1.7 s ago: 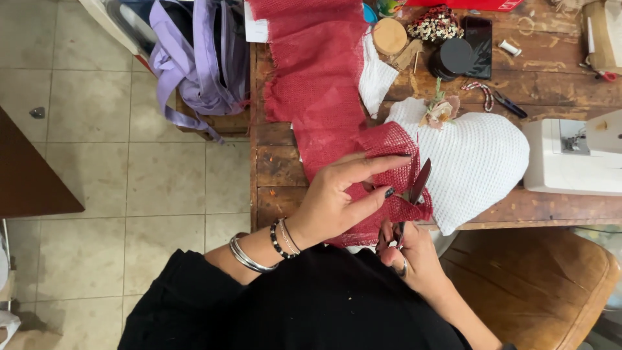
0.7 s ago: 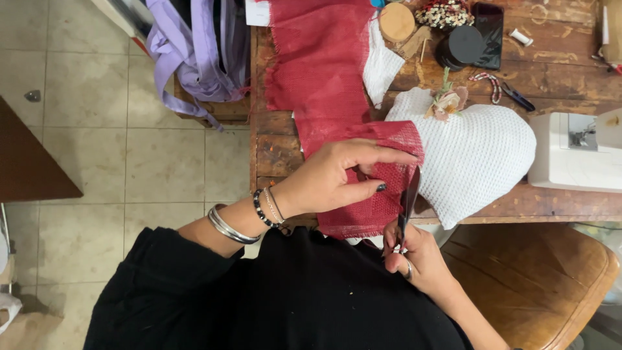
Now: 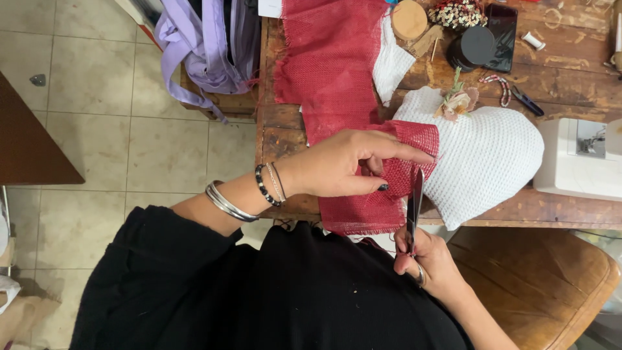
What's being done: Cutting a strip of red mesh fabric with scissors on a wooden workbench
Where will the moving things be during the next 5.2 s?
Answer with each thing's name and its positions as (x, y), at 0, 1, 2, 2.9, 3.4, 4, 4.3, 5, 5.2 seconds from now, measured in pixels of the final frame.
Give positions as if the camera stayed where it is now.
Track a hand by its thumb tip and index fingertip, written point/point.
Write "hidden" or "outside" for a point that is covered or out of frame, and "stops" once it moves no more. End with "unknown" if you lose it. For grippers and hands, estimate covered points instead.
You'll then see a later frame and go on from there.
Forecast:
metal scissors: (412, 218) (411, 233) (414, 236) (403, 209) (403, 212) (403, 205) (409, 205) (411, 212) (423, 208)
red mesh fabric strip: (338, 102) (338, 103) (352, 96) (368, 90) (366, 88) (368, 90) (368, 89) (358, 81) (357, 84)
left hand: (383, 181)/(430, 162) (370, 199)/(427, 198) (396, 190)/(431, 175) (411, 179)/(409, 149) (400, 175)/(399, 153) (406, 179)/(403, 158) (407, 180)/(404, 158) (411, 180)/(419, 150) (419, 192)/(432, 168)
right hand: (395, 259)/(405, 254) (402, 276)/(418, 265) (420, 284)/(416, 267) (400, 266)/(384, 244) (404, 259)/(383, 242) (391, 250)/(380, 237) (392, 248)/(389, 244) (390, 249)/(395, 247) (409, 263)/(398, 252)

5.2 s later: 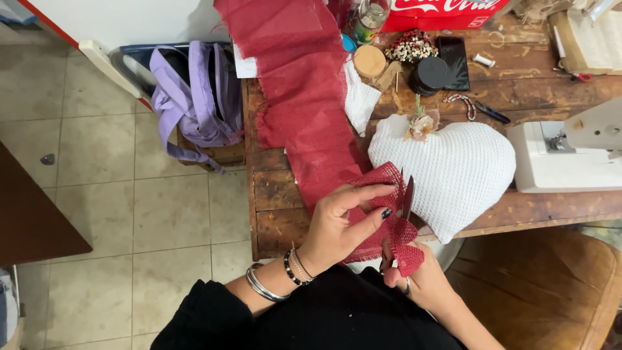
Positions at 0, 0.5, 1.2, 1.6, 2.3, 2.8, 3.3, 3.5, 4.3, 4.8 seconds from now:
metal scissors: (401, 226) (411, 230) (408, 245) (414, 251) (410, 259) (409, 263) (420, 246) (422, 246) (400, 238) (391, 238)
red mesh fabric strip: (316, 128) (313, 138) (311, 141) (310, 143) (312, 144) (313, 142) (327, 131) (333, 128) (349, 127) (347, 124)
left hand: (385, 211)/(392, 188) (379, 213)/(393, 185) (373, 224)/(402, 197) (366, 235)/(406, 208) (354, 239)/(404, 227) (353, 245)/(405, 231) (390, 208)/(407, 188) (400, 207)/(410, 175) (397, 212)/(387, 185) (378, 201)/(369, 180)
right hand: (395, 280)/(389, 272) (392, 281)/(399, 282) (397, 290)/(410, 285) (408, 298)/(421, 285) (414, 307)/(433, 298) (411, 308)/(430, 297) (431, 297)/(421, 281) (433, 295)/(419, 274) (406, 286)/(383, 275) (399, 288)/(387, 272)

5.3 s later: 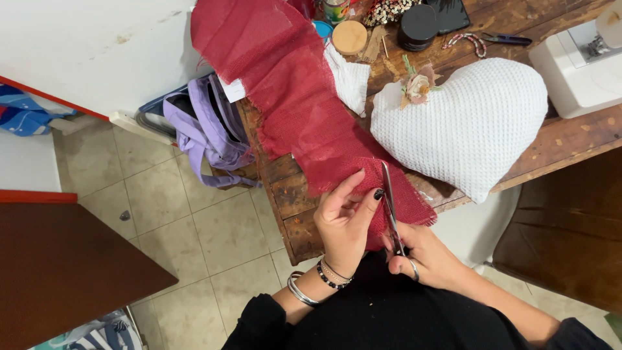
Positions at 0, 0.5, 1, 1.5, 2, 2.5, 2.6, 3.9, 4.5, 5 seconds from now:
metal scissors: (393, 219) (394, 214) (399, 218) (405, 217) (408, 221) (414, 219) (413, 223) (424, 237) (425, 241) (418, 246)
red mesh fabric strip: (315, 126) (313, 125) (301, 127) (292, 133) (294, 144) (288, 147) (287, 149) (283, 166) stops
left hand: (377, 194)/(360, 175) (373, 192)/(356, 173) (367, 193)/(359, 170) (377, 201)/(373, 177) (372, 200)/(371, 174) (368, 207)/(369, 169) (365, 211)/(374, 177) (351, 234)/(399, 216) (356, 239)/(396, 219) (366, 253)/(403, 228)
right hand: (395, 265)/(396, 252) (386, 257)/(395, 252) (393, 264)/(406, 255) (393, 262)/(406, 252) (404, 267)/(414, 259) (410, 270)/(424, 262) (411, 271)/(421, 263) (444, 293)/(448, 272) (437, 290)/(451, 274) (437, 302)/(438, 273)

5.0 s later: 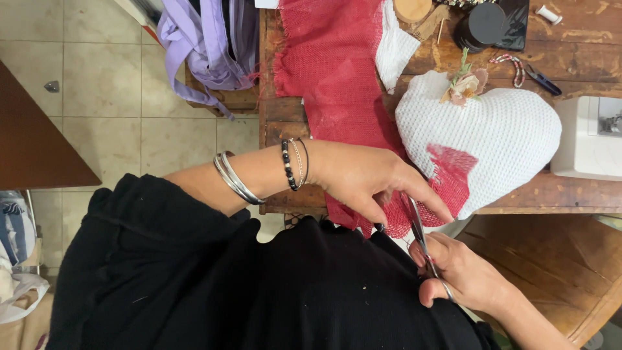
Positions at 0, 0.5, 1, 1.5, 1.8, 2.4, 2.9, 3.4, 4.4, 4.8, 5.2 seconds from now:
metal scissors: (420, 238) (419, 236) (430, 228) (427, 217) (423, 216) (420, 213) (414, 206) (415, 205) (434, 206) (437, 212) (441, 215)
red mesh fabric strip: (340, 99) (340, 98) (357, 84) (369, 79) (372, 79) (370, 79) (371, 69) (366, 64) (363, 73) (359, 81) (354, 84)
left hand: (391, 230)/(448, 220) (383, 220)/(445, 211) (414, 178)/(450, 167) (421, 186)/(429, 160) (428, 190)/(430, 172) (416, 183)/(410, 177) (418, 179)/(410, 180) (414, 181)/(407, 178) (429, 179)/(445, 164) (429, 175)/(455, 157) (422, 183)/(465, 156)
right hand: (426, 296)/(424, 268) (415, 286)/(426, 271) (435, 280)/(421, 258) (433, 270)/(414, 246) (430, 268)/(407, 246) (425, 266)/(401, 250) (410, 256)/(395, 241) (396, 246)/(396, 244) (401, 249)/(412, 242) (411, 256)/(420, 249) (410, 259)/(426, 257)

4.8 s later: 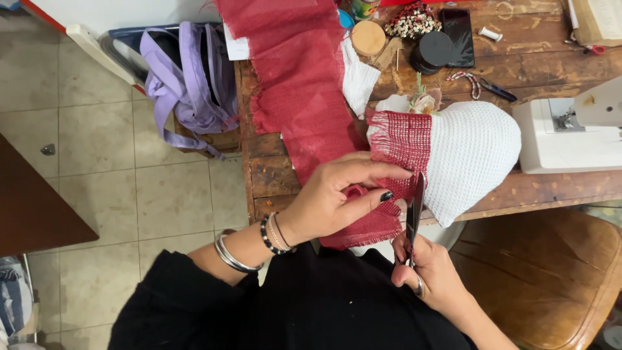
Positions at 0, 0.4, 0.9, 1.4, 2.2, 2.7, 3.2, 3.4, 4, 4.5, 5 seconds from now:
metal scissors: (412, 224) (417, 226) (420, 236) (421, 249) (417, 252) (410, 244) (406, 245) (404, 244) (408, 238) (407, 223) (401, 219)
red mesh fabric strip: (314, 120) (310, 123) (305, 127) (298, 132) (298, 133) (301, 131) (303, 130) (304, 131) (307, 126) (321, 112) (327, 110)
left hand: (387, 192)/(404, 173) (384, 199)/(410, 171) (371, 206)/(421, 183) (362, 211)/(420, 205) (355, 218)/(417, 199) (356, 225)/(416, 216) (364, 228)/(413, 214) (368, 237)/(419, 219) (377, 204)/(407, 192) (394, 198)/(395, 185) (392, 195)/(390, 182)
right hand: (393, 268)/(403, 262) (394, 272)/(411, 268) (405, 285)/(417, 272) (409, 297)/(433, 289) (429, 308)/(432, 289) (408, 294)/(423, 284) (408, 297)/(420, 282) (409, 296)/(413, 276) (419, 290)/(417, 278) (414, 277)/(401, 261) (399, 265)/(387, 256)

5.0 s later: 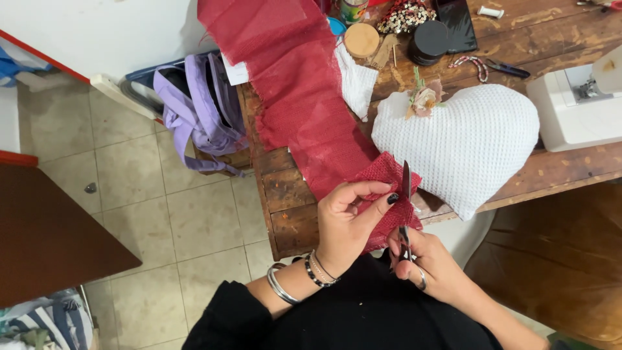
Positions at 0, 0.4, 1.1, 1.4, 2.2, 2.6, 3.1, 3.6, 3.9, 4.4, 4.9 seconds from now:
metal scissors: (405, 220) (403, 214) (402, 218) (404, 221) (415, 224) (415, 221) (421, 218) (427, 223) (425, 231) (418, 230) (413, 229)
red mesh fabric strip: (315, 124) (314, 116) (308, 114) (307, 117) (291, 142) (289, 144) (292, 144) (283, 151) (278, 159) (272, 162) (272, 154)
left hand: (390, 198)/(386, 186) (389, 192)/(384, 185) (385, 190)/(377, 179) (383, 190)/(380, 176) (375, 204)/(385, 176) (378, 203)/(388, 177) (382, 203)/(392, 172) (377, 197)/(391, 179) (368, 210)/(400, 194) (350, 218)/(393, 203) (348, 223)/(392, 211)
right hand: (405, 268)/(398, 258) (393, 261)/(397, 258) (388, 265)/(399, 259) (387, 268)/(402, 261) (396, 273)/(406, 260) (407, 277)/(407, 261) (404, 266)/(414, 259) (410, 275)/(426, 265) (412, 288)/(423, 268) (411, 287)/(432, 273) (410, 282)/(422, 267)

